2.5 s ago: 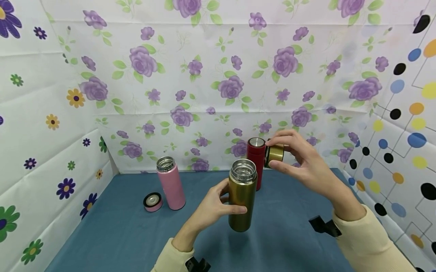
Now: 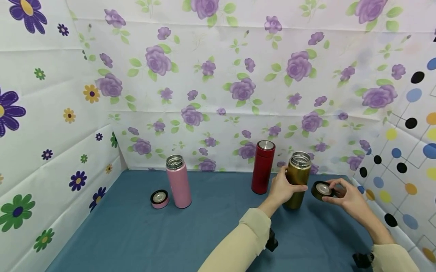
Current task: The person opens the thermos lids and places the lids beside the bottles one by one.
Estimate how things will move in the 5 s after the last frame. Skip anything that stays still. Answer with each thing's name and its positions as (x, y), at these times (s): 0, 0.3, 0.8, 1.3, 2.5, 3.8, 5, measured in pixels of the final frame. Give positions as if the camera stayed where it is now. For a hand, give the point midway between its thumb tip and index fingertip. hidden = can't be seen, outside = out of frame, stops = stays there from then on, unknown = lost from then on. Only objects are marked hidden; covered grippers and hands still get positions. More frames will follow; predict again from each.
gold thermos bottle: (297, 181) (302, 181) (308, 183) stops
gold thermos lid: (322, 190) (324, 196) (325, 202) (324, 205) stops
left hand: (294, 174) (299, 176) (304, 178) (304, 178) (289, 172) (252, 161) (250, 159)
right hand: (320, 191) (319, 195) (318, 201) (318, 205) (332, 167) (280, 165) (271, 167)

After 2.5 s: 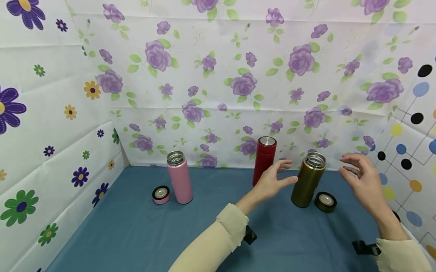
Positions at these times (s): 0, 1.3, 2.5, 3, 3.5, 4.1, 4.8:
left hand: (290, 168) (252, 157) (250, 155) (253, 156) (251, 156) (252, 155) (253, 151)
right hand: (334, 164) (281, 161) (272, 163) (271, 165) (271, 164) (271, 162) (272, 157)

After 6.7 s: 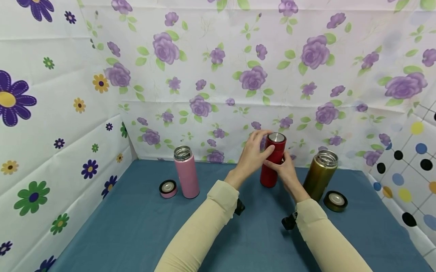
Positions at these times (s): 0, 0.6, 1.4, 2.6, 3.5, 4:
red thermos bottle: (272, 165) (270, 166) (258, 173) (252, 185) (258, 188) (256, 189)
red thermos lid with silver top: (277, 140) (276, 139) (260, 143) (255, 153) (263, 155) (263, 155)
left hand: (269, 139) (267, 137) (261, 142) (251, 159) (261, 161) (261, 161)
right hand: (267, 154) (264, 155) (251, 161) (244, 170) (251, 176) (251, 176)

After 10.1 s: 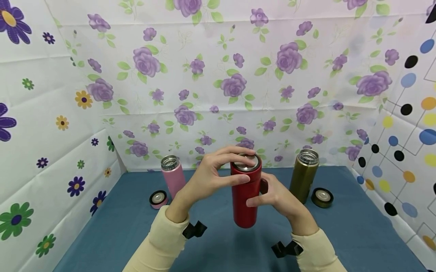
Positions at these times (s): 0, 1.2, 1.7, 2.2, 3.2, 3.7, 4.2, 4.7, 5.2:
red thermos bottle: (245, 198) (246, 196) (246, 189) (246, 199) (247, 198) (247, 191) (247, 196) (246, 193) (246, 197)
right hand: (241, 186) (241, 183) (240, 177) (241, 185) (242, 185) (240, 178) (242, 184) (240, 180) (241, 184)

